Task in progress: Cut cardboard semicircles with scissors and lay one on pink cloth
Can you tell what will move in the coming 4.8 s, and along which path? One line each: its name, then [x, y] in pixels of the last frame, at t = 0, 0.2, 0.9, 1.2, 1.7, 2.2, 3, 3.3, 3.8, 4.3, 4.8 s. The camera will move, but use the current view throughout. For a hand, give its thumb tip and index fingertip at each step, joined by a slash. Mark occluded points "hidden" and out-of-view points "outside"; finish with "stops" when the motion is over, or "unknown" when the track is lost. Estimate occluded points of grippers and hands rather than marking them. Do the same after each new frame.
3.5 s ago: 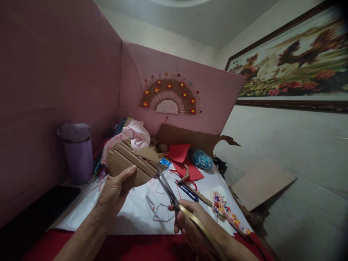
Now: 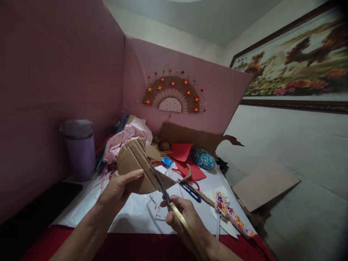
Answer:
gold-handled scissors: [168, 201] [168, 201] [168, 200] [169, 202] [167, 198] [169, 201] [171, 199] [172, 198] [171, 194] [188, 222] [183, 182]
stacked brown cardboard semicircles: [137, 167] [137, 168] [142, 172] [143, 172] [146, 174] [147, 176] [143, 172] [148, 178] [150, 180] [134, 165] [147, 174]
left hand: [144, 171]/[142, 162] [145, 171]/[142, 161] [149, 175]/[147, 167] [150, 176]/[149, 170] [151, 178]/[150, 171] [153, 179]/[152, 175] [150, 175]/[148, 169] [154, 181]/[153, 180] [156, 182]/[156, 177] [141, 169]/[139, 161] [155, 178]/[155, 174]
right hand: [164, 215]/[162, 209] [158, 218]/[161, 211] [161, 214]/[162, 210] [162, 217]/[161, 210] [166, 208]/[163, 214] [164, 211]/[163, 216] unknown

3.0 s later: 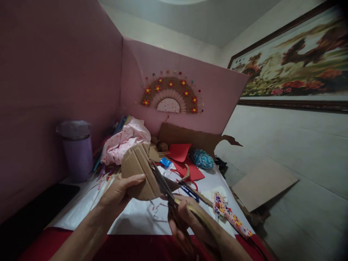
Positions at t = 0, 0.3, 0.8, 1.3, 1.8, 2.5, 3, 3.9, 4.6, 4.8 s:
gold-handled scissors: [168, 200] [169, 199] [168, 195] [185, 222] [180, 182] [178, 186] stops
stacked brown cardboard semicircles: [140, 173] [145, 178] [147, 180] [131, 166] [144, 175] [146, 184] stops
left hand: [146, 176]/[146, 169] [151, 182]/[150, 180] [153, 183]/[153, 178] [138, 170]/[136, 162] [152, 179]/[152, 174] [148, 173]/[148, 169] [151, 179]/[150, 172] [153, 180]/[152, 174] stops

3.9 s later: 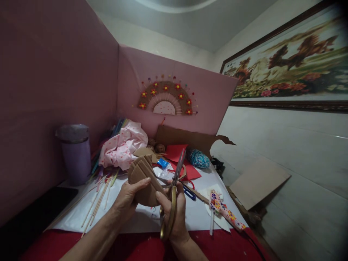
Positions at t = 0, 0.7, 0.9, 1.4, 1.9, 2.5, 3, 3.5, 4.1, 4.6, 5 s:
gold-handled scissors: [175, 183] [174, 183] [174, 183] [173, 184] [173, 184] [173, 184] [173, 185] [174, 184] [174, 184] [172, 191] [175, 202]
stacked brown cardboard semicircles: [146, 182] [145, 183] [145, 184] [145, 183] [145, 183] [145, 184] [145, 184] [146, 184] [147, 182] [139, 176] [137, 176]
left hand: [150, 179]/[149, 174] [151, 179]/[149, 175] [150, 179]/[150, 176] [150, 178]/[150, 175] [150, 179]/[149, 174] [150, 179]/[149, 173] [150, 179]/[149, 176] [149, 177]/[150, 175] [152, 180]/[151, 176] [144, 172]/[141, 169] [141, 172]/[138, 167]
right hand: [158, 191]/[169, 182] [158, 193]/[168, 184] [158, 192]/[168, 183] [157, 192]/[167, 184] [158, 192]/[168, 184] [158, 192]/[167, 184] [157, 192]/[167, 185] [158, 192]/[169, 184] [158, 192]/[169, 185] [168, 187]/[164, 192] unknown

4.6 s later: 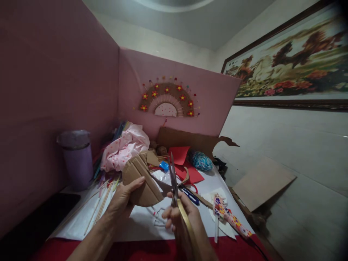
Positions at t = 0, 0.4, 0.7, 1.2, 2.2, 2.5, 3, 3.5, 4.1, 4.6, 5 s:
gold-handled scissors: [176, 198] [178, 210] [181, 221] [169, 211] stops
stacked brown cardboard semicircles: [141, 181] [140, 181] [138, 181] [142, 186] [142, 187] [143, 188] [146, 192] [148, 194] [148, 194] [149, 195] [150, 197]
left hand: [146, 178]/[143, 174] [143, 178]/[140, 172] [142, 178]/[140, 172] [145, 180]/[143, 177] [146, 181]/[144, 179] [147, 182]/[146, 180] [151, 185]/[149, 182] [153, 186]/[151, 183] [153, 188]/[150, 184] [154, 187]/[152, 186] [154, 188]/[153, 187]

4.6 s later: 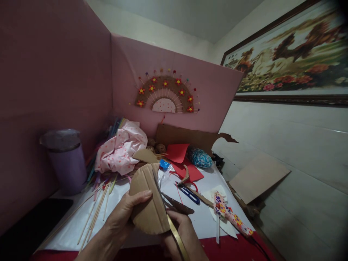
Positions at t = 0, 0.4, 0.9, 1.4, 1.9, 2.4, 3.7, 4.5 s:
gold-handled scissors: [167, 215] [167, 215] [168, 212] [168, 213] [168, 209] [168, 210] [189, 184] [204, 178]
stacked brown cardboard semicircles: [148, 200] [149, 201] [150, 204] [150, 205] [152, 207] [152, 208] [156, 219] [173, 200]
left hand: [153, 192]/[151, 189] [153, 193]/[152, 190] [155, 194]/[153, 190] [155, 196]/[154, 190] [158, 197]/[157, 188] [158, 198]/[157, 193] [166, 217]/[171, 197] [144, 184]/[180, 191]
right hand: [153, 229]/[152, 220] [150, 230]/[153, 219] [153, 230]/[155, 220] [152, 233]/[152, 220] [153, 225]/[155, 215] [153, 226]/[155, 214] [178, 194]/[181, 181] [191, 178]/[195, 170]

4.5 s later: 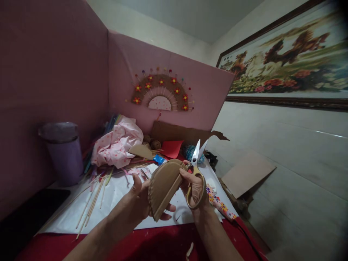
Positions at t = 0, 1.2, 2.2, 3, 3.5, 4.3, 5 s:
gold-handled scissors: [193, 168] [206, 178] [211, 184] [191, 179] [174, 195] [165, 193] [163, 194]
stacked brown cardboard semicircles: [165, 187] [165, 191] [165, 194] [144, 182] [134, 162] [130, 164] [128, 166]
left hand: [139, 171]/[171, 179] [151, 204]/[160, 193] [156, 185]/[162, 180] [157, 179]/[153, 174] [145, 157]/[139, 153] [144, 159]/[139, 158] [143, 160]/[138, 159]
right hand: [181, 168]/[186, 162] [188, 189]/[192, 173] [189, 190]/[198, 174] [170, 183]/[178, 171] [177, 198]/[162, 194] [166, 201]/[154, 198] [164, 203]/[152, 199]

